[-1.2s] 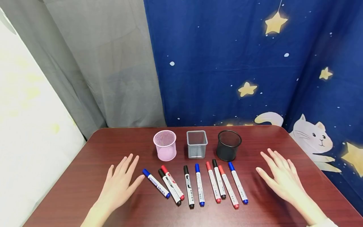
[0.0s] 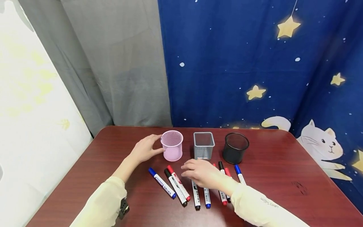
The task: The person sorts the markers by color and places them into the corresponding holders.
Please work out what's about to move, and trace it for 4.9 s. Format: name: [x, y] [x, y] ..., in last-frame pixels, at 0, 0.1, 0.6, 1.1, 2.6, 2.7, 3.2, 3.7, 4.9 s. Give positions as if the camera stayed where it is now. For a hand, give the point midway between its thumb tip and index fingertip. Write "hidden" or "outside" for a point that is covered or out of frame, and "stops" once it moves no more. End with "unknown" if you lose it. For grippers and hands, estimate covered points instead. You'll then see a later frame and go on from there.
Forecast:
red-capped white marker: [179, 183] [179, 183] [179, 183] [180, 183] [195, 143] [195, 140] [188, 126] [181, 122] [174, 132]
right hand: [182, 177] [180, 180] [178, 185] [177, 188] [189, 142] [190, 137] [183, 123] [175, 119] [168, 126]

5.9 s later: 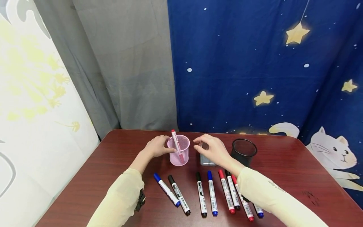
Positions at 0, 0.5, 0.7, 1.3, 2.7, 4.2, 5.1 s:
red-capped white marker: [226, 191] [226, 191] [226, 191] [226, 191] [226, 196] [218, 178] [203, 148]
right hand: [191, 145] [206, 166] [211, 174] [223, 190] [220, 195] [208, 179] [198, 146]

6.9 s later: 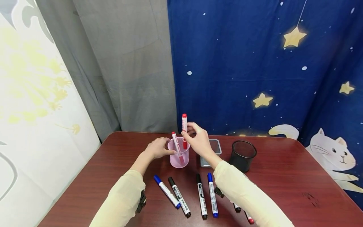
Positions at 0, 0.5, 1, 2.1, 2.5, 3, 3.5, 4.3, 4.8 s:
red-capped white marker: [185, 132] [183, 133] [180, 146] stops
red-capped white marker: [250, 218] [250, 218] [250, 218] [250, 218] [250, 218] [250, 218] [250, 218] [250, 202] [248, 202]
right hand: [179, 129] [177, 131] [181, 132] [199, 154] [210, 165] [224, 180] [236, 192] [239, 201] [237, 202]

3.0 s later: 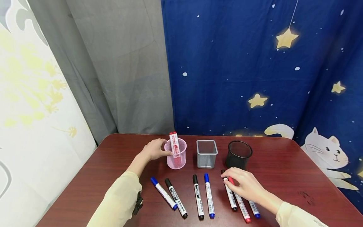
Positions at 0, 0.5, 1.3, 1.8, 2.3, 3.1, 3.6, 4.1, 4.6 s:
red-capped white marker: [240, 201] [240, 201] [238, 199] [238, 200] [237, 201] [230, 201] [219, 204] [213, 203] [212, 185]
right hand: [220, 180] [232, 192] [235, 200] [233, 202] [232, 202] [225, 202] [216, 204] [206, 203] [204, 187]

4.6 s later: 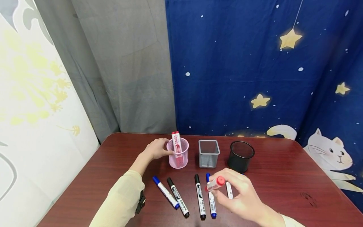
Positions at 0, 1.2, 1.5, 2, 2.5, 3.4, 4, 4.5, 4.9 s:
red-capped white marker: [215, 184] [200, 138] [195, 133] [187, 130] [183, 130] [178, 144] stops
right hand: [207, 186] [195, 139] [190, 132] [182, 129] [178, 129] [181, 130] [185, 127] [194, 130] [205, 135]

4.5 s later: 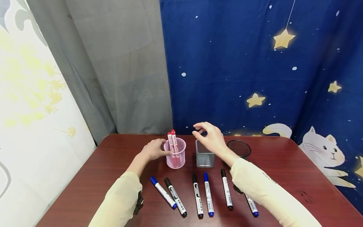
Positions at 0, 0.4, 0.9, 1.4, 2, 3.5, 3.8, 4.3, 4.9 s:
blue-capped white marker: [163, 193] [163, 193] [163, 193] [163, 193] [163, 193] [163, 196] [171, 190] [180, 180] [187, 166]
left hand: [166, 148] [166, 148] [166, 147] [163, 156] [159, 197] [158, 199] [168, 195] [179, 182] [185, 167]
right hand: [190, 130] [201, 135] [207, 144] [208, 148] stops

